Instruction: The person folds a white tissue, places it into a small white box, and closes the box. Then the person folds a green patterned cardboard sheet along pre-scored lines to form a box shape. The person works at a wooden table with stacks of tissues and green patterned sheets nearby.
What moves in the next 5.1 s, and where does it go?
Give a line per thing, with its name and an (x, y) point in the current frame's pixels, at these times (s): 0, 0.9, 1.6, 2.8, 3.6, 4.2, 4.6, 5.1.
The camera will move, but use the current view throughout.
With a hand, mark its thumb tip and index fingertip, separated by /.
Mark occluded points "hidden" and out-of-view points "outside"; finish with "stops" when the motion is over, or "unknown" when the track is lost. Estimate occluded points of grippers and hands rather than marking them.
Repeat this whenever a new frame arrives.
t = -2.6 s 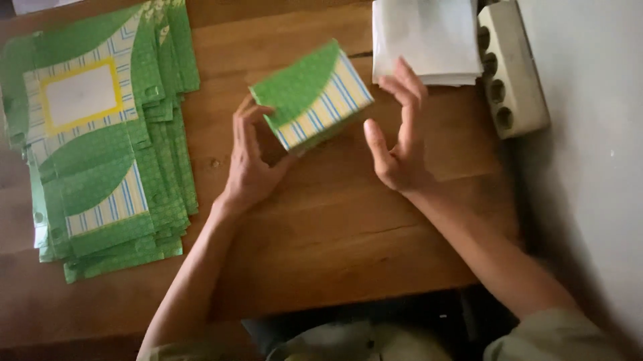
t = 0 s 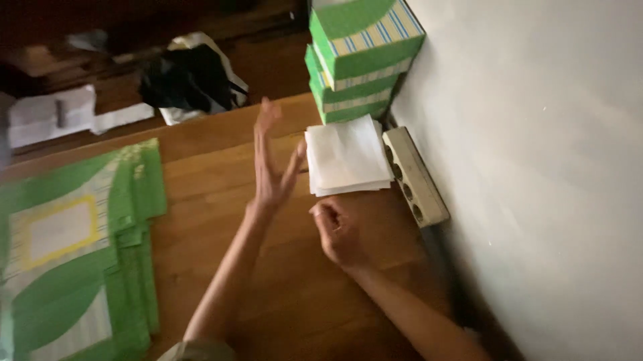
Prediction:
green patterned cardboard sheet: (58, 266) (58, 266) (58, 266) (316, 217) (321, 246) (321, 262) (323, 260) (329, 267)
left hand: (307, 144)/(280, 106) (216, 200)/(214, 195) (186, 184)/(186, 181) (126, 198)/(184, 160) (215, 203)/(212, 171) (327, 268)/(333, 233) (351, 293)/(354, 248) (334, 260)/(344, 235)
right hand: (316, 208)/(311, 214) (227, 262)/(214, 259) (94, 345)/(79, 312) (411, 269)/(404, 255) (444, 295)/(436, 284) (439, 305)/(435, 302) (425, 334)/(418, 326) (340, 294)/(339, 268)

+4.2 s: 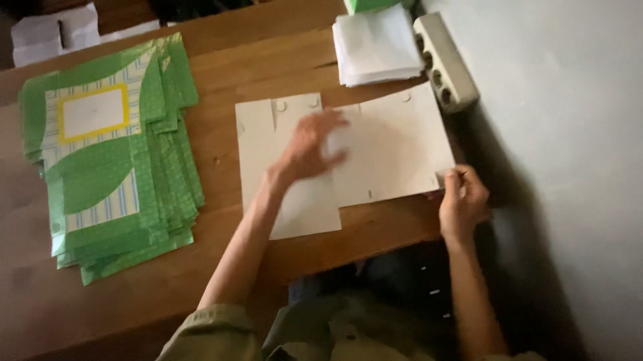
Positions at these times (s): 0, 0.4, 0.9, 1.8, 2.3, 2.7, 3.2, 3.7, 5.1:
left hand: (345, 157)/(348, 121) (368, 174)/(368, 135) (351, 149)/(358, 124) (359, 158)/(361, 128) (331, 136)/(319, 103) (310, 123)/(286, 91) (308, 124)/(286, 91) (313, 126)/(290, 94) (280, 113)/(251, 87)
right hand: (450, 173)/(446, 172) (437, 181)/(429, 169) (359, 163)/(356, 141) (375, 163)/(386, 134) (378, 164)/(386, 135) (373, 164)/(382, 134) (307, 193)/(308, 157) (384, 156)/(396, 127) (386, 157)/(396, 130)

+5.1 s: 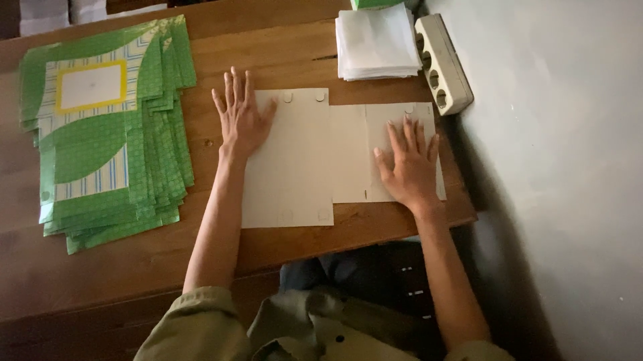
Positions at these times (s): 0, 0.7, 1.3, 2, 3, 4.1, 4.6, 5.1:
green patterned cardboard sheet: (338, 154) (337, 154) (339, 157) (317, 156) (305, 161) stops
left hand: (276, 101)/(249, 74) (278, 103)/(255, 75) (378, 186)/(382, 152) (387, 194)/(391, 148) (382, 201)/(381, 155) stops
right hand: (375, 153)/(388, 126) (324, 176)/(329, 149) (427, 166)/(441, 144) (406, 175)/(407, 151) (385, 190)/(397, 172) (390, 133)/(401, 120) (387, 172)/(404, 139) (388, 198)/(398, 143)

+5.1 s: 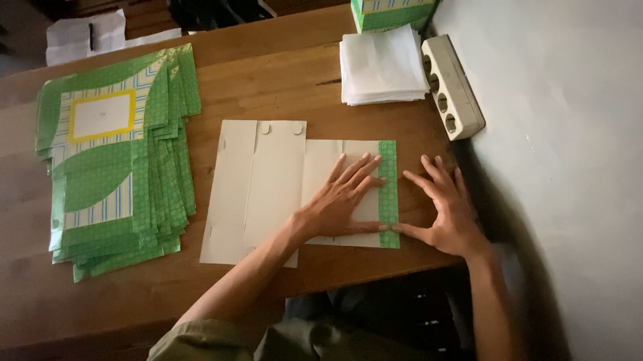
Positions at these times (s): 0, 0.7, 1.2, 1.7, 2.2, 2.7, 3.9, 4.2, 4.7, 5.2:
green patterned cardboard sheet: (303, 192) (303, 191) (303, 192) (302, 192) (302, 192) (304, 193) (322, 170) (319, 210) (320, 214) (314, 215)
left hand: (386, 230)/(383, 184) (386, 232)/(384, 184) (385, 231)/(383, 183) (386, 230)/(383, 184) (384, 232)/(384, 173) (378, 215)/(369, 146) (181, 100)/(236, 97) (232, 113)/(216, 91) (396, 233)/(391, 173) (396, 222)/(387, 177)
right hand: (393, 231)/(404, 173) (397, 172)/(412, 162) (391, 176)/(414, 163) (394, 237)/(403, 171) (395, 193)/(407, 165) (406, 205)/(399, 199) (442, 162)/(449, 153) (406, 184)/(415, 177) (420, 180)/(410, 174) (397, 195)/(392, 188)

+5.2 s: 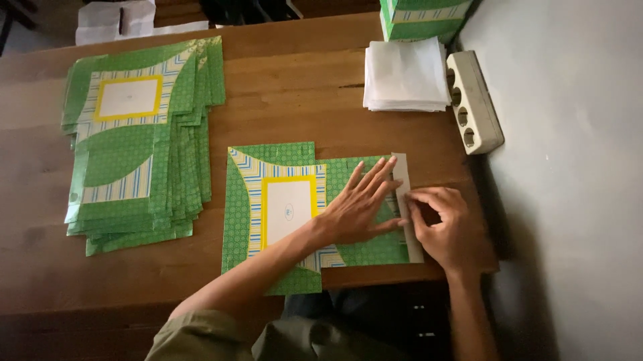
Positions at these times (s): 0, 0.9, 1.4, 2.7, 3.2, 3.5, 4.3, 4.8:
green patterned cardboard sheet: (325, 214) (321, 199) stops
left hand: (406, 229)/(400, 183) (402, 227)/(396, 181) (403, 226)/(398, 180) (402, 225)/(398, 181) (402, 224)/(399, 181) (401, 225)/(399, 180) (404, 230)/(398, 181) (394, 208)/(399, 177)
right hand: (410, 202)/(406, 195) (404, 195)/(415, 180) (411, 162)/(421, 155) (406, 231)/(421, 188) (407, 186)/(424, 168) (407, 164)/(431, 161) (407, 229)/(415, 176) (408, 201)/(418, 177)

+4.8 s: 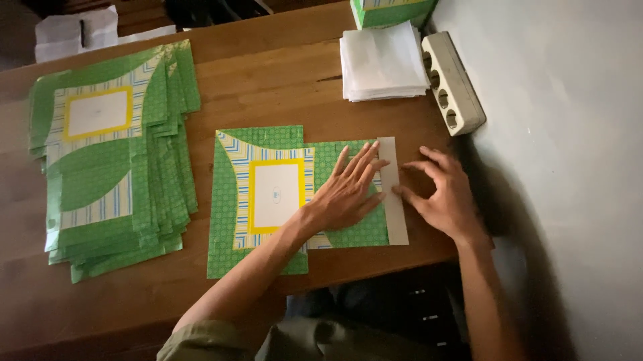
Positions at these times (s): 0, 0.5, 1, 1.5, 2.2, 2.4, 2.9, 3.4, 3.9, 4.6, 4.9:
green patterned cardboard sheet: (311, 197) (316, 196) (275, 176) (288, 112) (292, 135) stops
left hand: (385, 198)/(387, 166) (370, 172)/(370, 157) (234, 158)/(285, 149) (246, 122)/(230, 118) (226, 129)/(218, 108) (223, 130)/(214, 109) (285, 156)/(275, 121) (330, 216)/(323, 156) (328, 221)/(322, 156) (333, 219)/(319, 149) (336, 217)/(320, 149)
right hand: (398, 189)/(406, 164) (407, 169)/(406, 154) (358, 234)/(342, 228) (315, 232)/(295, 228) (360, 216)/(336, 215) (370, 212)/(343, 211) (366, 204)/(346, 205) (368, 204)/(357, 206) (338, 211)/(325, 191) (348, 212)/(330, 166) (347, 212)/(328, 165)

